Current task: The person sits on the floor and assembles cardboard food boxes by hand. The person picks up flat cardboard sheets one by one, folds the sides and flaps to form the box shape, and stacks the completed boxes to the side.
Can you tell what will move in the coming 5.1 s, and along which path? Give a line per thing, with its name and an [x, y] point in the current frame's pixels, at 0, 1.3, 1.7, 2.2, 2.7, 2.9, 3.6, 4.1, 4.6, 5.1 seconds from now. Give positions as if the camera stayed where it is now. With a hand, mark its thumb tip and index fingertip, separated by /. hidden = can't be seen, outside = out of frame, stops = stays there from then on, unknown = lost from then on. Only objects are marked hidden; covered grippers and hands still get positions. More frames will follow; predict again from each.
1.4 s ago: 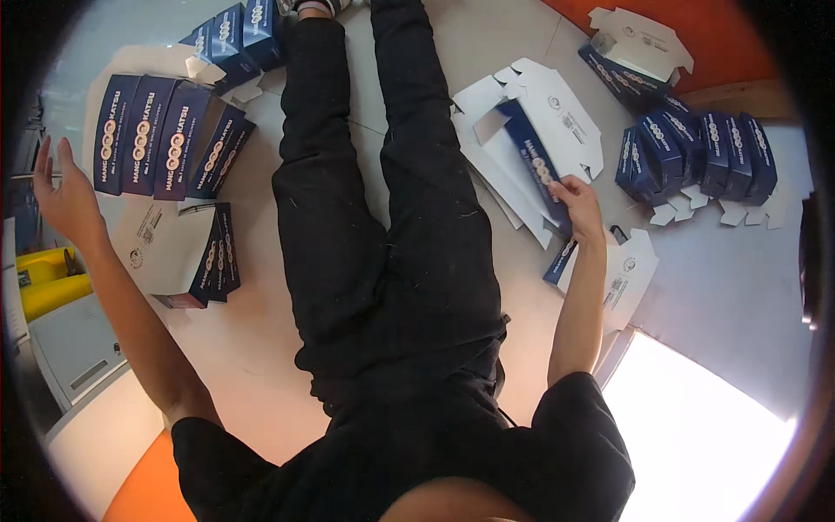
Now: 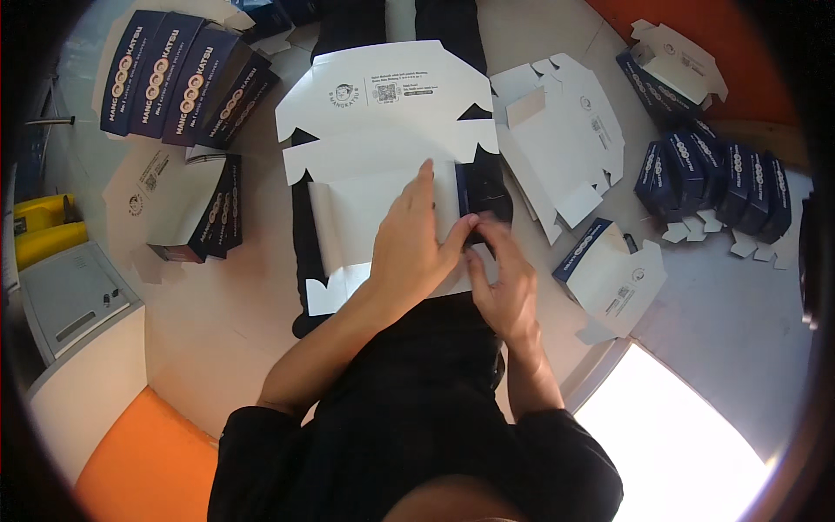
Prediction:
blue and orange cardboard food box: [389, 176] [226, 207] [220, 179] [187, 257] [278, 261] [286, 302] [325, 249] [411, 123] [445, 97] [478, 111]
left hand: [450, 220]/[431, 170] [383, 233]/[380, 178] [407, 245]/[401, 190] [453, 252]/[440, 207] [453, 251]/[442, 200] [449, 255]/[438, 201] [436, 253]/[425, 189] [420, 230]/[387, 173] [339, 133]/[245, 102] [343, 115]/[357, 53]
right hand: [472, 257]/[487, 219] [439, 268]/[427, 245] [424, 259]/[446, 243] [407, 316]/[396, 306] [394, 282]/[388, 253] [385, 310]/[393, 280] [382, 257]/[383, 228] [539, 157]/[557, 133] [514, 195]/[524, 168] [458, 197]/[465, 187]

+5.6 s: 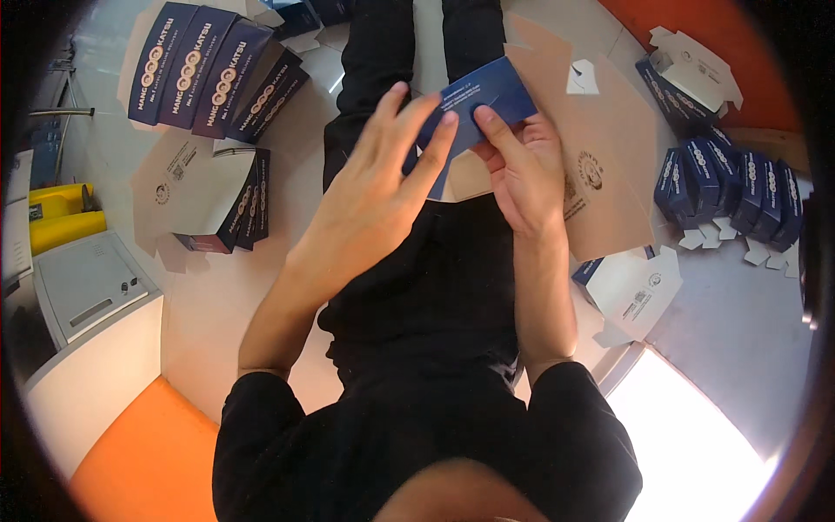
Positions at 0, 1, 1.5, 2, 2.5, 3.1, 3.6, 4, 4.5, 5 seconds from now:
blue and orange cardboard food box: [515, 144] [522, 170] [524, 187] [541, 182] [521, 223] [531, 222] [515, 211] [555, 218] [520, 226] [584, 213]
left hand: [404, 175]/[453, 130] [456, 197]/[462, 163] [459, 213]/[467, 176] [466, 254]/[470, 215] [458, 276]/[462, 253] [446, 265]/[465, 244] [443, 228]/[454, 209] [454, 243]/[468, 230] [477, 271]/[479, 218] [462, 213]/[487, 156]
right hand: [485, 108]/[487, 91] [536, 160]/[524, 149] [524, 191]/[519, 182] [576, 199]/[562, 159] [521, 238]/[527, 191] [501, 249]/[511, 207] [519, 218]/[495, 215] [541, 224]/[513, 219] [530, 249]/[501, 239] [533, 240]/[562, 186]

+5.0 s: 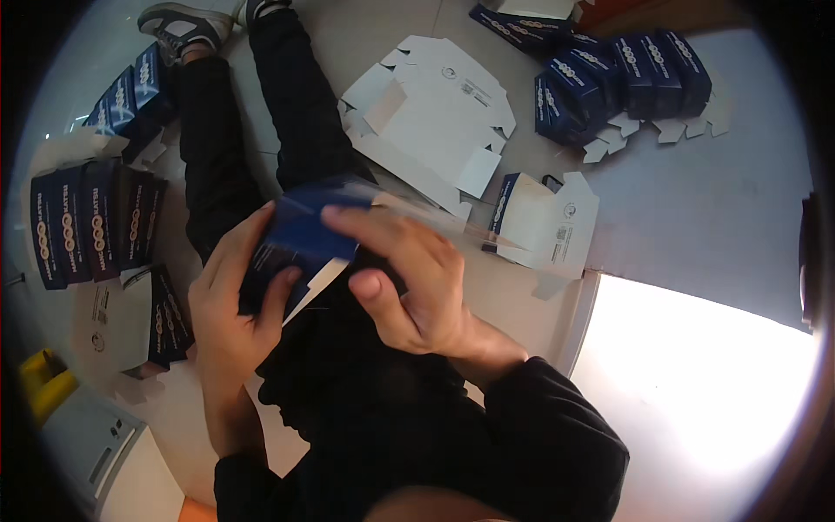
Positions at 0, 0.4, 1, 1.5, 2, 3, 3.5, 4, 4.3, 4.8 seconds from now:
blue and orange cardboard food box: [333, 235] [338, 237] [343, 251] [336, 257] [214, 263] [132, 276] stops
blue and orange cardboard food box: [431, 120] [431, 120] [431, 120] [431, 120] [431, 120] [438, 109] [418, 108] [271, 244] [273, 238] [277, 238]
left hand: [287, 268]/[273, 210] [270, 264]/[262, 207] [281, 286]/[273, 234] [299, 298]/[272, 243] [159, 300]/[142, 277] [107, 306]/[90, 291] [146, 251]/[172, 220] [239, 318]/[216, 292] [302, 300]/[262, 271] [338, 250]/[308, 216]
right hand: [341, 269]/[343, 202] [343, 257]/[325, 239] [347, 280]/[333, 268] [326, 299]/[314, 285] [439, 247]/[376, 233] [461, 155]/[468, 160] [440, 196]/[439, 193] [362, 275]/[378, 216] [323, 308]/[325, 252] [408, 302]/[418, 252]

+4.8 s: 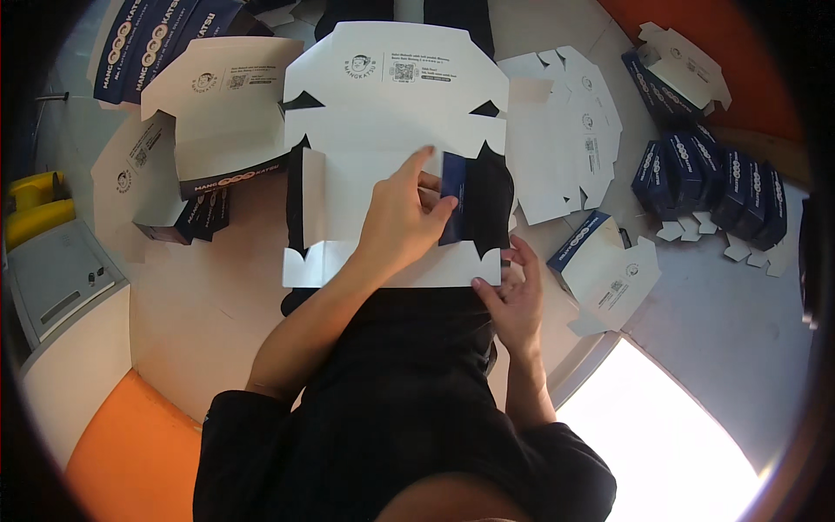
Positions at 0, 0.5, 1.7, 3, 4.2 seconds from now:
blue and orange cardboard food box: [395, 157] [383, 130] [281, 230] [352, 194] [499, 130]
left hand: [450, 199]/[433, 153] [430, 192]/[432, 161] [451, 251]/[442, 195] [418, 263]/[433, 103] [408, 175]/[452, 127]
right hand: [484, 278]/[516, 238] [445, 281]/[451, 257] [471, 251]/[539, 230] [423, 232]/[454, 170] [470, 122]/[461, 107]

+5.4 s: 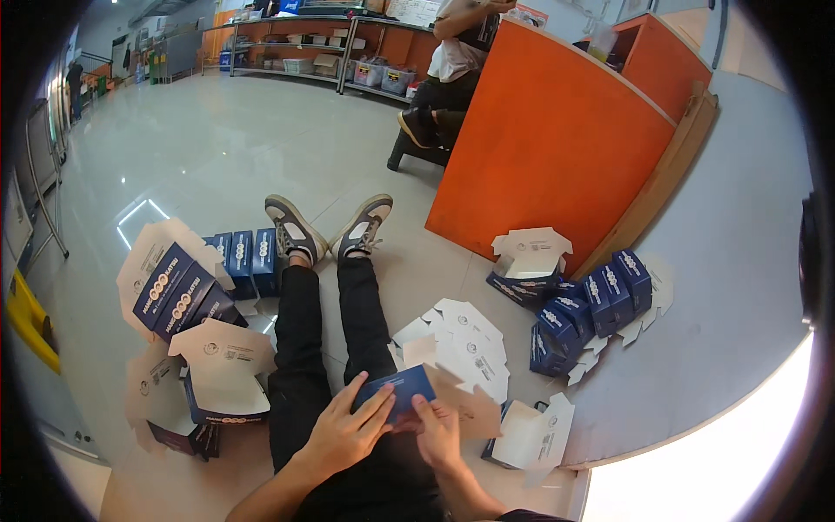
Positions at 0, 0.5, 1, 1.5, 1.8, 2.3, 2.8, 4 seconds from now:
blue and orange cardboard food box: [420, 395] [423, 402] [425, 400] [401, 404] [403, 393] [385, 409] [347, 406] [173, 383]
left hand: [383, 425]/[392, 399] [388, 429]/[393, 399] [390, 420]/[398, 382] [366, 412]/[374, 376] [371, 409]/[379, 377] [363, 431]/[367, 392] [317, 420]/[308, 383] [190, 406]/[169, 391]
right hand: [421, 393]/[405, 402] [414, 409]/[399, 416] [426, 407]/[432, 396] [405, 410]/[404, 396] [414, 405]/[410, 392] [399, 420]/[392, 410] [386, 439]/[378, 431] [454, 392]/[452, 383]

